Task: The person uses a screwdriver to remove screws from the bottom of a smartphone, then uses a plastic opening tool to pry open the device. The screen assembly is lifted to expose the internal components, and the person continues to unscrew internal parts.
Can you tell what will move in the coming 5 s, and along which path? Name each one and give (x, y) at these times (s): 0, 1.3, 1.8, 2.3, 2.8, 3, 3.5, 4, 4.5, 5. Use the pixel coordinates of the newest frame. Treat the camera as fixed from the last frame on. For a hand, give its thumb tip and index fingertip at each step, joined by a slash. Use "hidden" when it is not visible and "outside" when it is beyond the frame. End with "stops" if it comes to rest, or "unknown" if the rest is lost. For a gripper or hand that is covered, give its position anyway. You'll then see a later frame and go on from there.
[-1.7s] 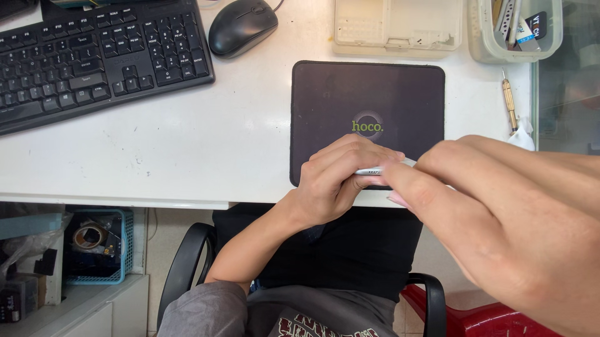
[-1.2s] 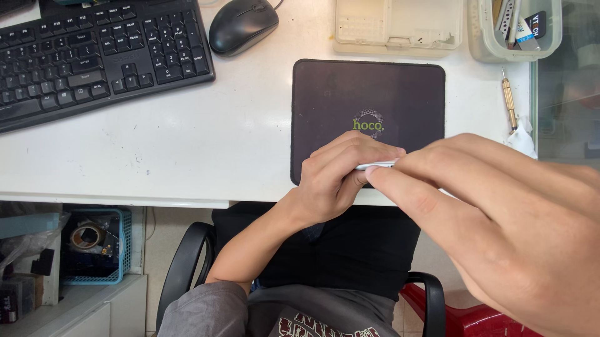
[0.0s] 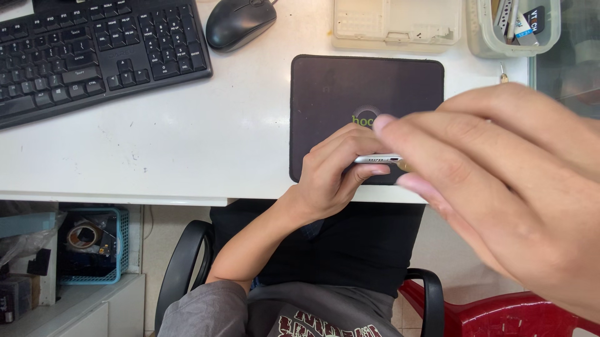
gold screwdriver with red cap: hidden (546, 146) (523, 135) (509, 138) (484, 165) (431, 155) (420, 156) (410, 157) (401, 152) (399, 150)
left hand: (391, 170)/(385, 150) (401, 165)/(394, 138) (403, 176)/(386, 157) (405, 182)/(387, 161) (406, 182)/(389, 160) (408, 184)/(390, 158) (404, 180)/(386, 159) (406, 179)/(387, 158) (403, 177)/(386, 156) (403, 173)/(385, 156)
right hand: (426, 193)/(387, 118) (504, 159)/(555, 126) (467, 153)/(532, 106) (456, 161)/(458, 172) (443, 193)/(463, 168) (436, 240)/(435, 187) (439, 216)/(417, 177) (431, 205)/(424, 175) (430, 201)/(420, 174) (442, 199)/(415, 170)

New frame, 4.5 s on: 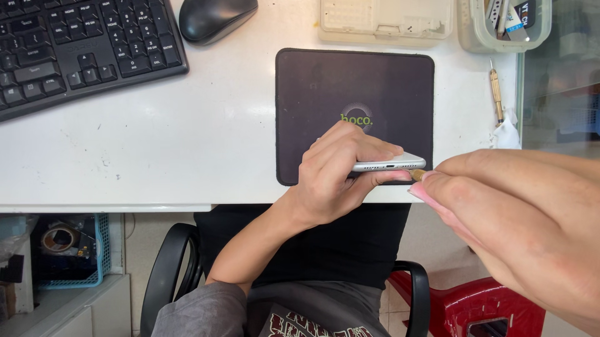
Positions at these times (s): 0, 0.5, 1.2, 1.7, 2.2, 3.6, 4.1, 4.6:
silver smartphone: (389, 164) (388, 163) (384, 164) (380, 166) (384, 164) (389, 167) (398, 148) (393, 149)
gold screwdriver with red cap: (419, 175) (417, 172) hidden hidden (435, 180) (469, 94) (476, 83) (476, 83)
black pry card with metal blade: (520, 15) (520, 15) (520, 15) (520, 15) (520, 15) (520, 15) (541, 3) outside
left hand: (404, 181)/(388, 159) (405, 177)/(386, 159) (400, 178)/(386, 158) (398, 177)/(382, 159) (401, 178)/(380, 160) (423, 164)/(388, 140) (429, 148)/(398, 109) (423, 145)/(382, 107)
right hand: (435, 210)/(426, 181) (448, 208)/(421, 176) (425, 208)/(407, 160) (447, 212)/(392, 162) (426, 204)/(392, 125) (460, 103)/(481, 89) (553, 18)/(559, 3) outside

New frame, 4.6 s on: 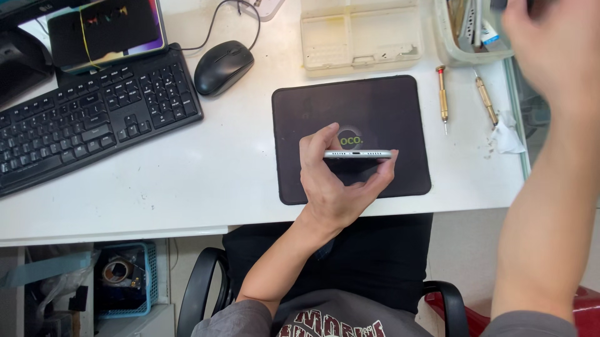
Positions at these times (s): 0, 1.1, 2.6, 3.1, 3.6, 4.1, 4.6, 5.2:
silver smartphone: (357, 157) (362, 170) (365, 172) stops
black pry card with metal blade: (502, 6) (384, 209) (380, 204) (384, 205) (379, 203) (383, 201) (369, 203) (384, 201)
left hand: (388, 152)/(334, 125) (390, 168)/(344, 145) (384, 167)/(348, 157) (384, 170)/(351, 158) (380, 168)/(351, 157) (381, 168)/(353, 156) (378, 169)/(350, 156) (389, 172)/(352, 156)
right hand: (522, 9)/outside (383, 197)/(381, 183) (387, 198)/(386, 181) (395, 195)/(388, 179) (389, 192)/(388, 179) (394, 188)/(389, 178) (378, 193)/(370, 186) (398, 192)/(386, 175)

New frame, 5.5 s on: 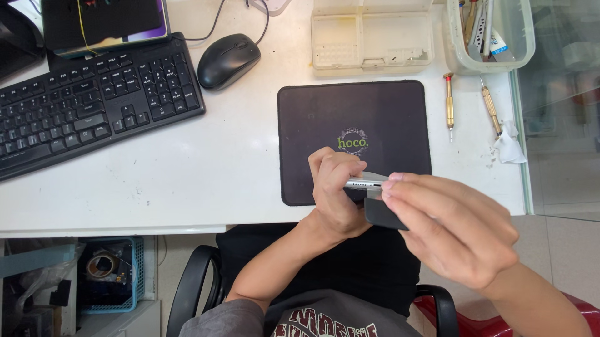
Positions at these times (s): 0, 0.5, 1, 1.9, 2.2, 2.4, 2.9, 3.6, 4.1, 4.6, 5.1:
silver smartphone: (371, 183) (382, 186) (381, 180) (376, 178) (376, 181) (374, 186) (384, 175) (390, 173) (390, 165) stops
black pry card with metal blade: (382, 209) (400, 196) (389, 186) (378, 206) (379, 204) (387, 194) (403, 174) (407, 171) (406, 159) (404, 164) (409, 172)
left hand: (394, 185)/(358, 166) (392, 199)/(387, 173) (388, 185)/(386, 173) (401, 188)/(377, 169) (397, 187)/(377, 170) (394, 195)/(377, 176) (389, 179)/(380, 167) (400, 176)/(383, 167) (400, 165)/(384, 156) (402, 170)/(382, 154) (374, 189)/(378, 154)
right hand: (402, 202)/(391, 188) (391, 210)/(397, 162) (418, 196)/(405, 161) (398, 189)/(392, 183) (400, 192)/(392, 180) (396, 199)/(399, 178) (393, 190)/(394, 137) (382, 190)/(413, 123) (379, 183)/(428, 111) (365, 184)/(453, 115) (347, 179)/(502, 149)

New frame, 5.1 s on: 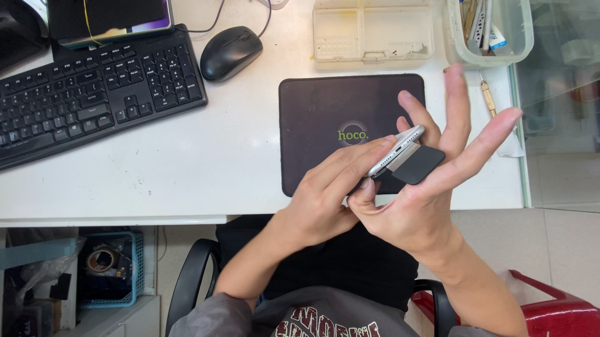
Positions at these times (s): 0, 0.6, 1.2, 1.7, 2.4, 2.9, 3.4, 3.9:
silver smartphone: (395, 153) (393, 150) (395, 156) (399, 152) (392, 158) (392, 150) (404, 160) (396, 169)
black pry card with metal blade: (413, 162) (415, 159) (413, 170) (417, 169) (403, 176) (409, 161) (481, 133) (426, 126)
left hand: (379, 182)/(383, 146) (358, 188)/(381, 142) (376, 181)/(385, 150) (373, 175)/(385, 154) (366, 158)/(369, 143) (419, 152)/(378, 148) (426, 159)/(382, 157) (427, 167)/(369, 165)
right hand: (351, 172)/(504, 135) (335, 176)/(500, 136) (325, 181)/(379, 114) (360, 186)/(495, 160) (401, 168)/(411, 153) (403, 157)/(415, 145) (467, 138)/(468, 139) (459, 173)/(472, 128)

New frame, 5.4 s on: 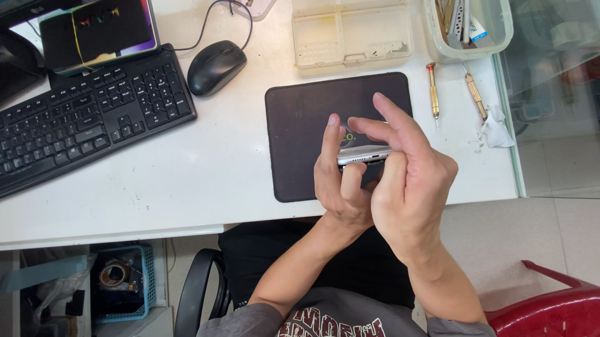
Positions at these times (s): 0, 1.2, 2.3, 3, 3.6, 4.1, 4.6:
silver smartphone: (367, 155) (369, 143) (370, 138) (370, 131) (361, 126) (332, 136) (313, 141)
left hand: (386, 151)/(357, 158) (377, 134)/(356, 136) (377, 145)/(360, 135) (361, 163)/(360, 128) (363, 162)/(354, 118) (368, 137)/(319, 128) (333, 137)/(282, 133)
right hand: (403, 146)/(384, 97) (405, 131)/(379, 88) (420, 136)/(389, 82) (408, 133)/(378, 94) (395, 135)/(367, 104) (379, 138)/(355, 107) (366, 136)/(344, 110)

